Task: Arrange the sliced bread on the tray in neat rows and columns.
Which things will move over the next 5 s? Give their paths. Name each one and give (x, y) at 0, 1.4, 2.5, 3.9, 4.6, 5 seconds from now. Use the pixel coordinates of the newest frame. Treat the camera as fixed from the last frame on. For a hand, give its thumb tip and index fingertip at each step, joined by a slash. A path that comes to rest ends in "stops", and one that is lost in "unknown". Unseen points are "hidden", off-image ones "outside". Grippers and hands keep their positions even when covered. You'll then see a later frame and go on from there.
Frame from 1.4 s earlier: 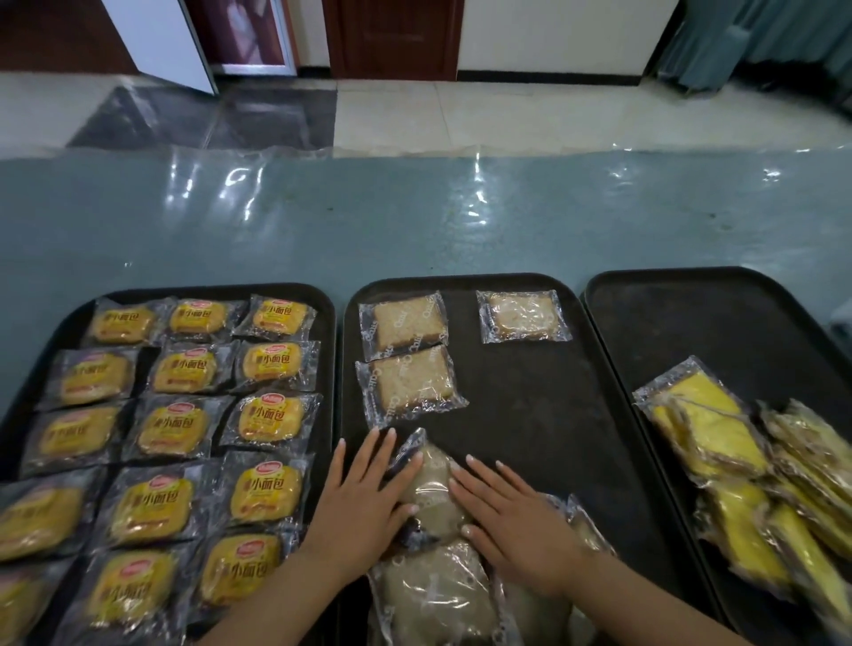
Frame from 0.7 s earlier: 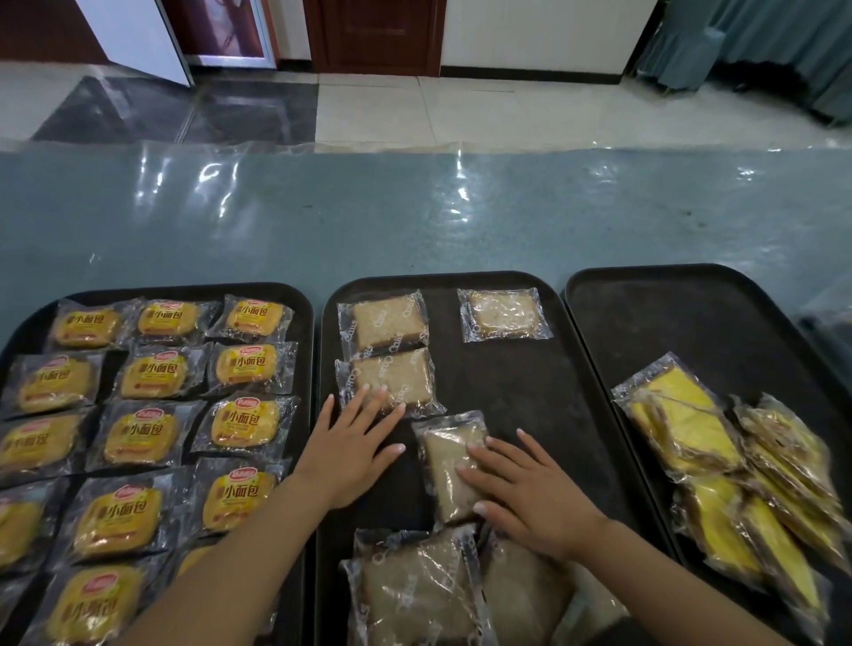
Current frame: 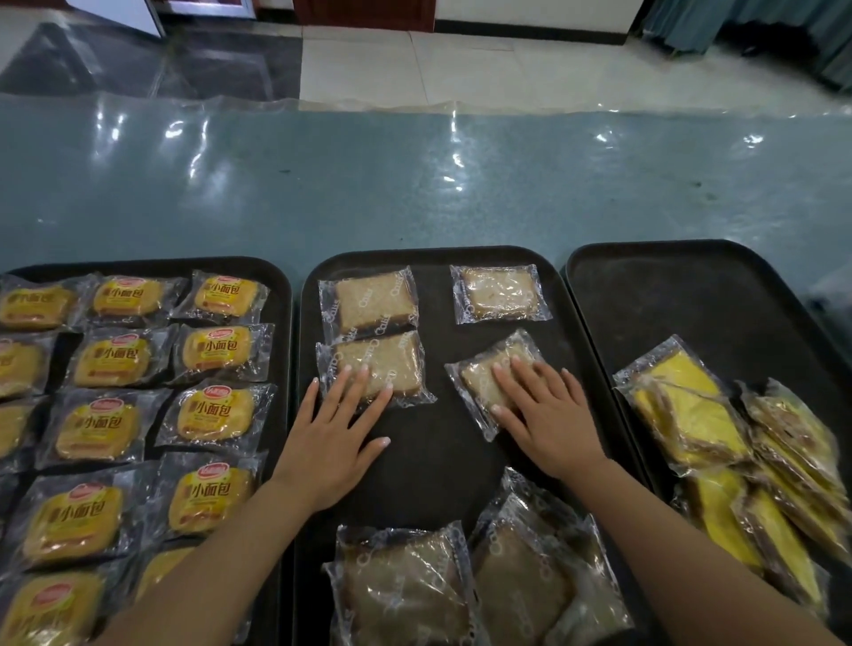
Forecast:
wrapped brown bread slice: (498, 378) (510, 348) stops
wrapped brown bread slice: (403, 586) (396, 584) (391, 495) (392, 456) stops
wrapped brown bread slice: (552, 522) (552, 522) (552, 522) (513, 572) (523, 527) (543, 455)
left hand: (385, 430)/(381, 385) (347, 577)/(346, 529) (352, 547)/(356, 492) (399, 621)/(393, 550) outside/(394, 541) (436, 514)/(419, 453)
right hand: (499, 400)/(500, 366) outside/(414, 549) (412, 540)/(403, 490) outside/(559, 552) (527, 587)/(528, 516) (538, 494)/(549, 440)

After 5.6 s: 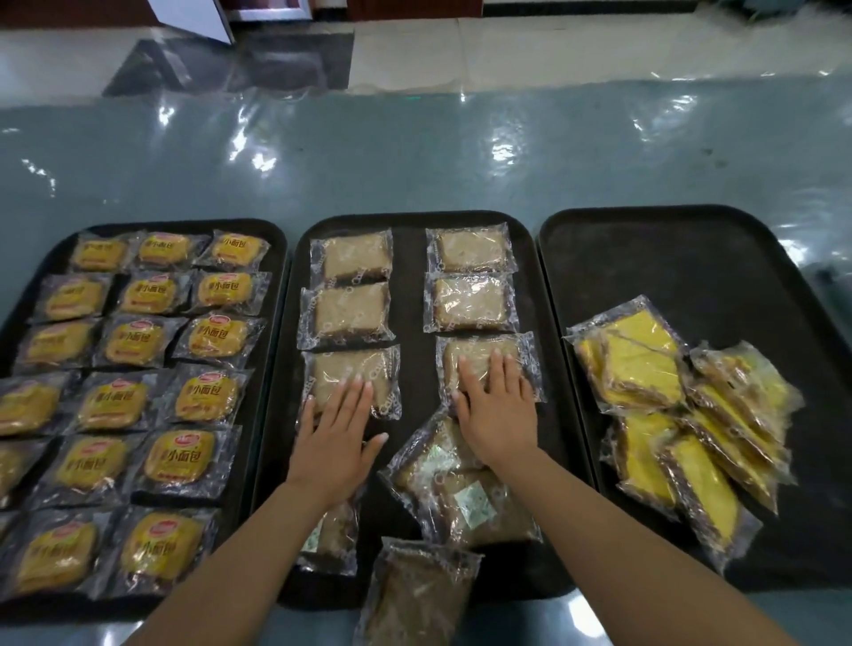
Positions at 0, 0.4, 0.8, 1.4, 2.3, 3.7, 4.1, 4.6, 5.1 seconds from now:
wrapped brown bread slice: (330, 530) (330, 530) (333, 506) (349, 503) (336, 514) (338, 473) (328, 476) stops
wrapped brown bread slice: (418, 597) (418, 597) (418, 597) (418, 597) (418, 597) (418, 597) (418, 597) (412, 628) (401, 630)
wrapped brown bread slice: (485, 507) (485, 507) (485, 507) (485, 507) (485, 507) (485, 507) (485, 507) (485, 507) (478, 562)
left hand: (383, 430)/(365, 377) (354, 472)/(345, 410) (329, 534)/(319, 494) (338, 539)/(334, 484) (314, 614)/(331, 527) (290, 496)/(319, 452) (295, 476)/(321, 421) (392, 598)/(386, 525) (379, 590)/(375, 555)
right hand: (460, 388)/(465, 351) (447, 401)/(455, 362) (433, 492)/(435, 451) (462, 497)/(460, 439) (381, 514)/(377, 459) (372, 502)/(368, 459) (414, 480)/(412, 429) (502, 548)/(511, 470) (494, 558)/(502, 472)

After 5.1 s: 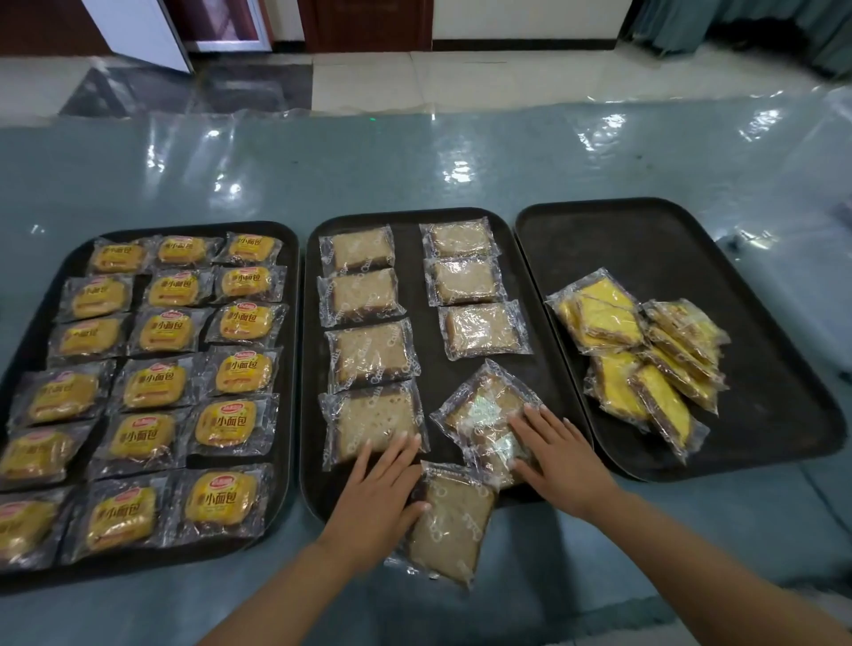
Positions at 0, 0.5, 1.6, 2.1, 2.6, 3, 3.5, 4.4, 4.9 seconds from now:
wrapped brown bread slice: (449, 523) (420, 478) (398, 487) stops
wrapped brown bread slice: (485, 405) (485, 405) (485, 405) (500, 367) (467, 381) stops
wrapped brown bread slice: (507, 453) (498, 453) (519, 441) (518, 435) (519, 444) (521, 444) (524, 441) (533, 449) (497, 429)
left hand: (423, 503)/(412, 485) (407, 435)/(426, 390) (464, 417)/(456, 377) (455, 403)/(495, 370) (435, 421)/(480, 390) (469, 456)/(484, 432) (491, 489)/(507, 450) (515, 434)/(530, 439) (442, 418)/(451, 395)
right hand: (516, 459)/(510, 405) (506, 451)/(499, 401) (512, 474)/(521, 399) (510, 468)/(523, 406) (516, 478)/(523, 407) (522, 478)/(535, 412) (532, 478)/(540, 434) (561, 450)/(572, 400) (514, 461)/(506, 422)

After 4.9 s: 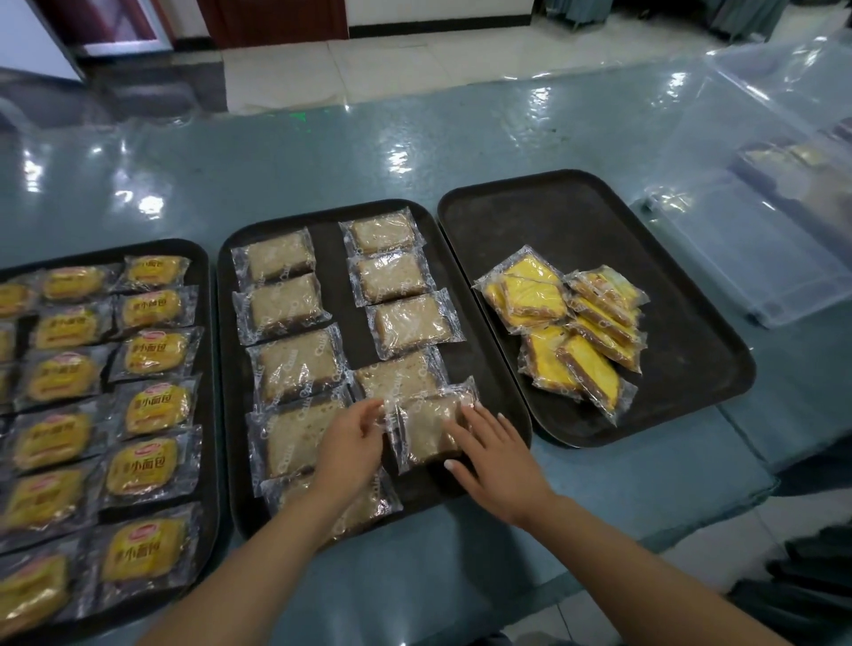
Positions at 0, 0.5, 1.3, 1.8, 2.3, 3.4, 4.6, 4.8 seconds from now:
wrapped brown bread slice: (398, 380) (413, 377) (427, 375) stops
wrapped brown bread slice: (434, 424) (462, 437) (462, 451) (458, 448) (471, 450) stops
left hand: (375, 422)/(383, 397) (410, 416)/(410, 375) (415, 426)/(416, 406) (385, 406)/(385, 378) (333, 442)/(300, 404) (306, 339)/(285, 307) (312, 272)/(285, 247) (311, 272)/(287, 249)
right hand: (448, 454)/(443, 414) (468, 466)/(465, 444) (446, 462)/(447, 432) (439, 439)/(437, 395) (414, 419)/(416, 370) (382, 313)/(384, 283) (371, 254)/(375, 233) (371, 255)/(375, 233)

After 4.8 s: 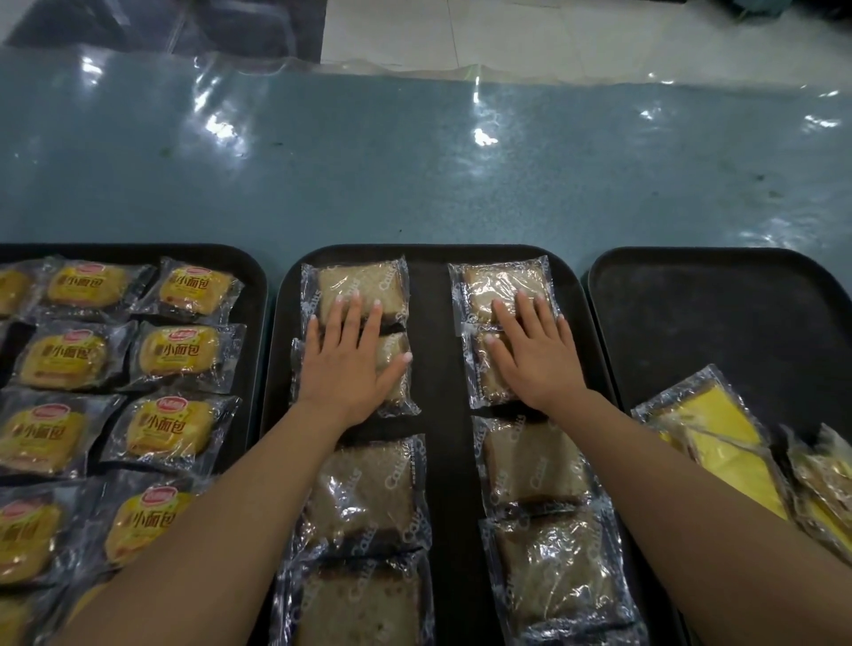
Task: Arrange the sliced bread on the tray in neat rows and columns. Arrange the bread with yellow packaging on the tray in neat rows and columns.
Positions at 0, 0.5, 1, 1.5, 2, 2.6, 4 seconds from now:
wrapped brown bread slice: (361, 495) (361, 495) (361, 485) (360, 465) stops
wrapped brown bread slice: (357, 603) (357, 603) (357, 603) (357, 603) (360, 595) (349, 578) (349, 578)
left hand: (405, 350)/(375, 298) (408, 353)/(382, 299) (391, 526)/(373, 457) (389, 529)/(372, 458) outside/(375, 581) outside outside/(595, 579)
right hand: (491, 335)/(499, 296) (491, 347)/(499, 305) (516, 502)/(520, 437) (525, 529)/(525, 459) (544, 641)/(535, 571) outside/(564, 635) outside/(816, 586)

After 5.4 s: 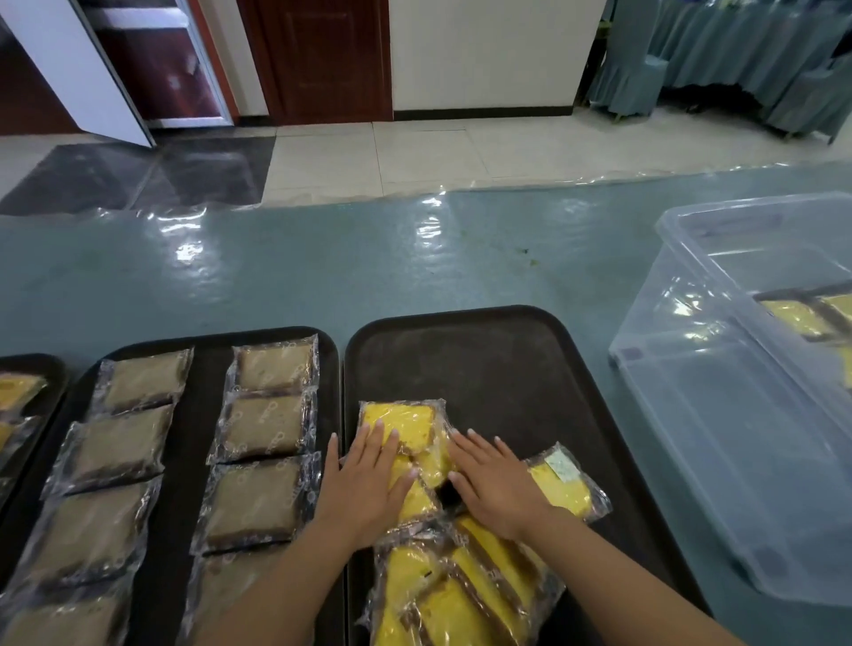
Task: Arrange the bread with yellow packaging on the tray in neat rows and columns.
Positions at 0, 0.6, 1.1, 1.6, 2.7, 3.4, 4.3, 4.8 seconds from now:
wrapped yellow bread slice: (401, 428) (391, 368) (393, 360) (397, 348) stops
wrapped yellow bread slice: (433, 459) (471, 398) (500, 381) (510, 345) stops
wrapped yellow bread slice: (407, 495) (407, 495) (407, 495) (407, 495) (423, 439) (414, 400) (408, 409) (408, 409)
wrapped yellow bread slice: (562, 487) (562, 487) (562, 487) (562, 487) (562, 487) (562, 487) (562, 487) (567, 516)
left hand: (415, 471)/(397, 419) (412, 409)/(387, 366) (436, 409)/(415, 367) (444, 388)/(425, 348) (412, 474)/(400, 453) (419, 401)/(404, 361) (440, 468)/(434, 422) (478, 533)/(476, 484)
right hand: (447, 467)/(443, 432) (477, 411)/(488, 381) (489, 405)/(489, 375) (492, 368)/(496, 340) (458, 464)/(449, 428) (455, 401)/(461, 366) (532, 458)/(527, 422) (551, 550)/(546, 489)

